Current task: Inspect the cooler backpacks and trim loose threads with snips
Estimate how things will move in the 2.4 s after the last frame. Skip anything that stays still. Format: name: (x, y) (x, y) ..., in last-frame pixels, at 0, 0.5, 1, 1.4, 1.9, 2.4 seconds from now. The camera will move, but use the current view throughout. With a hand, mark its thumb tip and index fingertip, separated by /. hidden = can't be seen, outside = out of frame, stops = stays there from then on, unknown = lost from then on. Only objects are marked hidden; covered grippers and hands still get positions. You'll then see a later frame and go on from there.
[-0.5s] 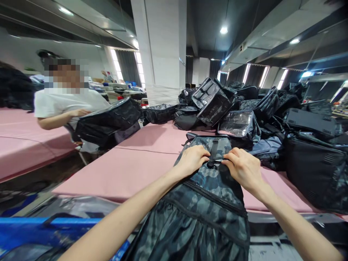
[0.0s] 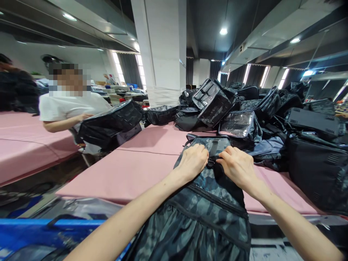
camouflage cooler backpack: (200, 207) (201, 208) (198, 208) (200, 205) (171, 218) (136, 245)
small black thread snips: (217, 159) (222, 162) (217, 163) (225, 140) (245, 80) (254, 172)
left hand: (207, 156)/(206, 158) (211, 165)/(209, 165) (208, 154)/(209, 158) (194, 155)/(190, 150) (147, 135)/(138, 153) (134, 120)/(137, 117)
right hand: (219, 159)/(222, 160) (229, 161)/(229, 160) (222, 163)/(222, 163) (224, 154)/(225, 151) (219, 82)/(216, 88) (238, 179)/(231, 184)

